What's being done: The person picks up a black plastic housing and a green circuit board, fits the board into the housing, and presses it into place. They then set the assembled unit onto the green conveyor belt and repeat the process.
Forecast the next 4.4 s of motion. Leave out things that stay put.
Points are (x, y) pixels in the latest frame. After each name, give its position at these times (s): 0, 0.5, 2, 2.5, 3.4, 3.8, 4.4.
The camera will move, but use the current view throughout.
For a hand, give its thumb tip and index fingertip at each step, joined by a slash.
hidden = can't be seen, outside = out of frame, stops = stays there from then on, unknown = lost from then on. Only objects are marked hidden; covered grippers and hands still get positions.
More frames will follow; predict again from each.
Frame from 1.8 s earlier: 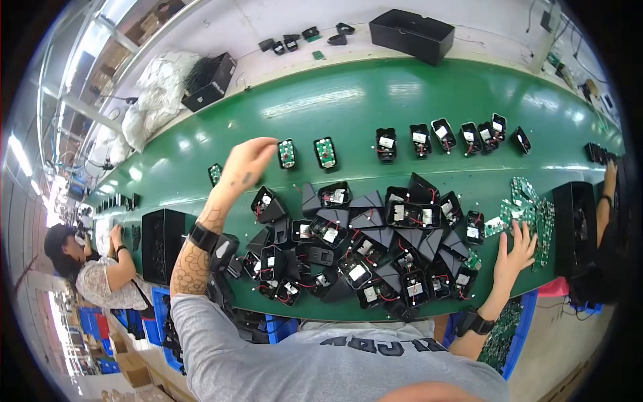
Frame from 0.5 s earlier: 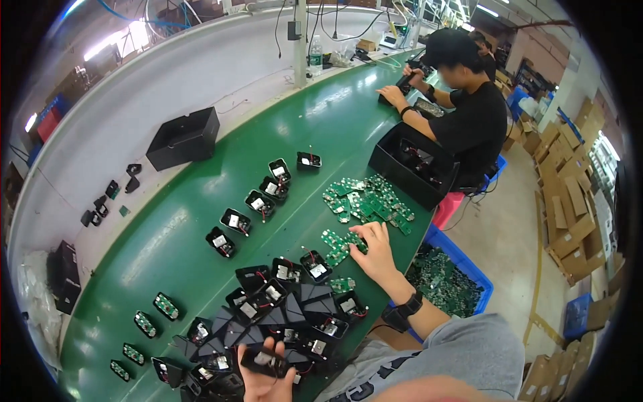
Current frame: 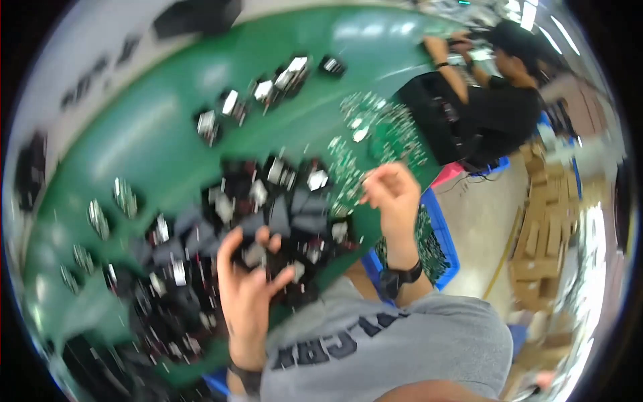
black plastic housing: (257, 259) (281, 243) (310, 243) (322, 237) (314, 241) (321, 244) (388, 188)
green circuit board: (368, 185) (337, 248) (318, 249) (327, 241) (314, 243) (323, 251) (388, 190)
left hand: (266, 275)/(240, 230) (276, 276)/(254, 221) (313, 279)/(273, 222) (316, 278)/(283, 220) (308, 277)/(284, 224) (318, 270)/(308, 231) (195, 262)/(185, 235)
right hand: (366, 183)/(373, 175) (325, 236)/(324, 222) (299, 254)/(289, 218) (312, 245)/(297, 209) (302, 254)/(288, 218) (316, 257)/(309, 223) (389, 172)/(390, 150)

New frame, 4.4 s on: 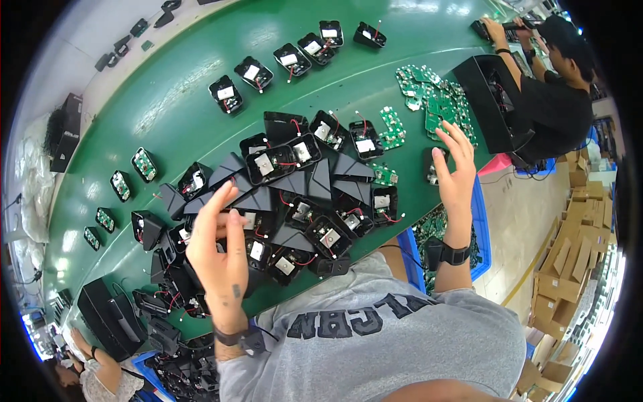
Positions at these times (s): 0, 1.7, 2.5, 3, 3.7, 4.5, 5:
black plastic housing: (226, 94) (306, 231) (319, 233) (323, 240) (353, 221) (384, 119) (393, 116)
black plastic housing: (253, 74) (253, 74) (253, 74) (253, 74) (253, 74) (253, 74) (202, 95)
green circuit board: hidden (336, 254) (330, 235) (321, 243) (359, 172) (386, 120) (395, 116)
left hand: (231, 212)/(225, 185) (290, 223)/(299, 192) (333, 248)/(320, 196) (342, 255)/(303, 190) (341, 245)/(353, 203) (213, 88)/(208, 92) (203, 94)/(208, 82)
right hand: (438, 151)/(441, 129) (353, 236)/(360, 219) (339, 215)/(338, 200) (329, 229)/(320, 203) (348, 240)/(340, 207) (383, 115)/(381, 97) (410, 79)/(422, 74)

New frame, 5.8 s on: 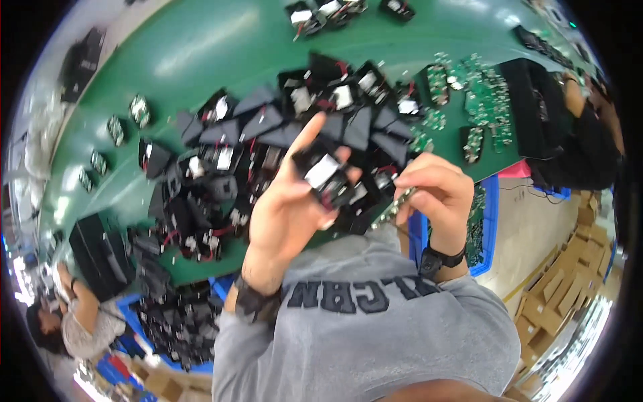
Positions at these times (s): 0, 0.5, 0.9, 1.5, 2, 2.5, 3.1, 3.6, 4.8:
black plastic housing: (323, 176) (339, 180) (354, 189) (360, 196) (368, 189) (383, 184) (407, 51) stops
black plastic housing: (302, 18) (302, 18) (302, 18) (302, 18) (302, 18) (302, 18) (302, 18) (273, 30) (339, 170)
green circuit board: (394, 207) (378, 222) (373, 191) (364, 197) (374, 193) (384, 190) (407, 52) stops
left hand: (303, 187)/(308, 123) (337, 189)/(333, 130) (356, 204)/(359, 153) (377, 225)/(354, 139) (373, 219)/(349, 132) (369, 207)/(370, 146) (286, 107)/(274, 61) (273, 23)/(275, 16) (338, 198)/(317, 130)
right hand: (414, 191)/(401, 179) (388, 213)/(384, 194) (380, 176)/(376, 154) (370, 186)/(362, 161) (382, 181)/(370, 153) (376, 191)/(382, 148) (403, 48)/(410, 38) (442, 61)/(442, 45) (391, 204)/(392, 195)

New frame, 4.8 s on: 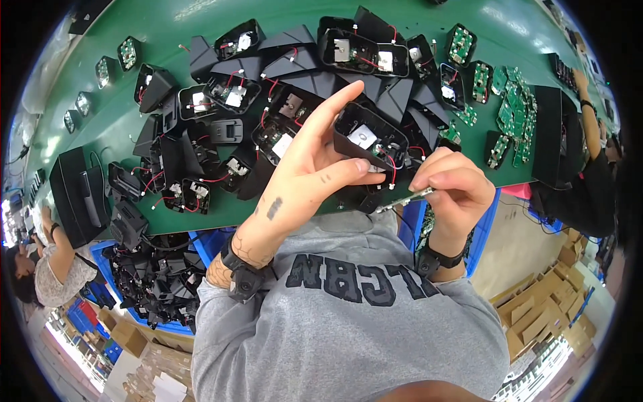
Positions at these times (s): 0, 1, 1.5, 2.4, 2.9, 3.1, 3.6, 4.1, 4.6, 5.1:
black plastic housing: (370, 138) (378, 166) (384, 170) (395, 159) (425, 156) (522, 79) (495, 48) stops
black plastic housing: outside outside outside outside outside outside outside outside (364, 148) (365, 162)
green circuit board: (404, 200) (385, 172) (385, 173) (395, 161) (499, 95) (524, 78) (496, 48) stops
green circuit board: hidden hidden hidden hidden hidden hidden hidden (503, 89) (441, 182) (394, 185)
left hand: (367, 168)/(356, 87) (377, 198)/(398, 111) (381, 199)/(380, 93) (374, 182)/(386, 113) (394, 176)/(419, 112) (387, 174)/(383, 72) outside outside (353, 138)/(356, 93) (360, 166)/(365, 110)
right hand: (422, 190)/(428, 180) (393, 152)/(392, 137) (385, 168)/(387, 129) (401, 159)/(406, 116) (415, 174)/(441, 131) (523, 74)/(526, 55) (507, 58)/(513, 48) (500, 89)/(503, 85) (466, 160)/(444, 133) (414, 156)/(399, 138)

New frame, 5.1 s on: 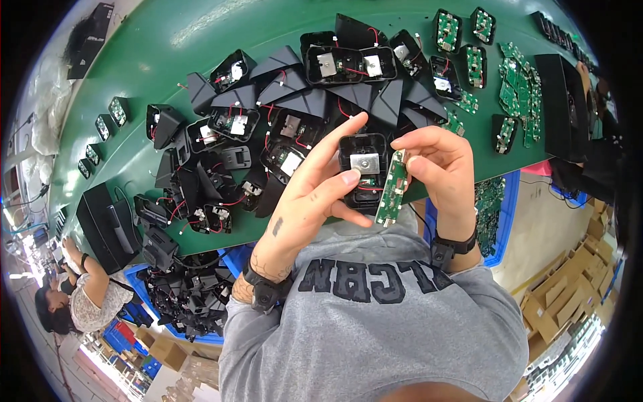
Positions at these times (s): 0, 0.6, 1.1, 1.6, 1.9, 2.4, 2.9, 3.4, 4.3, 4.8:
black plastic housing: (364, 169) (356, 161) (353, 162) (355, 165) (367, 169) (377, 168) (383, 170) (390, 174) (427, 174) (543, 95)
green circuit board: (393, 188) (429, 134) (436, 141) (437, 183) (419, 175) (389, 177) (382, 172) (392, 174) (417, 174) (544, 95)
left hand: (358, 175)/(358, 117) (353, 163)/(341, 110) (344, 165)/(338, 110) (347, 167)/(343, 111) (357, 172)/(356, 114) (382, 192)/(362, 112) (398, 199)/(365, 114) (395, 196)/(376, 120) (417, 184)/(426, 134) (283, 38)/(282, 13)
right hand: (408, 157)/(393, 140) (417, 159)/(409, 119) (434, 145)/(435, 106) (467, 142)/(435, 158) (436, 130)/(409, 151) (389, 144)/(387, 138) (386, 145)/(403, 121) (396, 169)/(379, 129) (411, 180)/(410, 142) (538, 89)/(540, 70)

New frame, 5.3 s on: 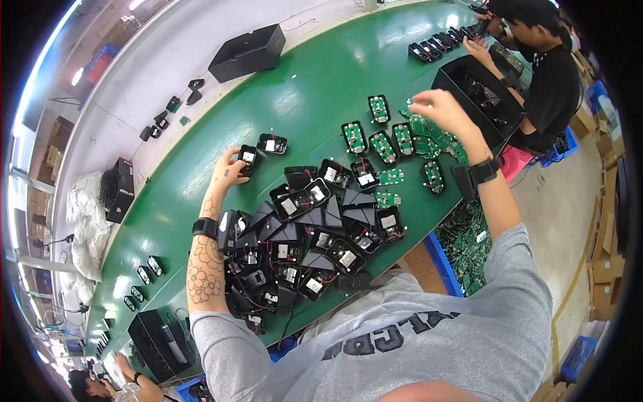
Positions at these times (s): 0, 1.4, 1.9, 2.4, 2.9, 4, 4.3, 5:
black plastic housing: (246, 159) (316, 250) (321, 250) (330, 253) (346, 256) (377, 261) (419, 210) (405, 197)
black plastic housing: (271, 144) (271, 144) (271, 144) (271, 144) (271, 144) (271, 144) (271, 144) (243, 151)
green circuit board: (411, 109) (358, 270) (361, 266) (361, 260) (354, 258) (408, 219) (419, 210) (406, 197)
left hand: (244, 163)/(242, 151) (315, 260)/(300, 231) (321, 262)/(304, 231) (334, 271)/(314, 229) (354, 279)/(325, 229) (372, 281)/(366, 242) (280, 235)/(265, 201) (244, 150)/(238, 139)
right hand: (413, 109)/(416, 99) (350, 260)/(340, 247) (354, 254)/(344, 243) (351, 248)/(337, 236) (337, 246)/(333, 236) (371, 271)/(363, 242) (416, 209)/(414, 192) (459, 164)/(464, 155)

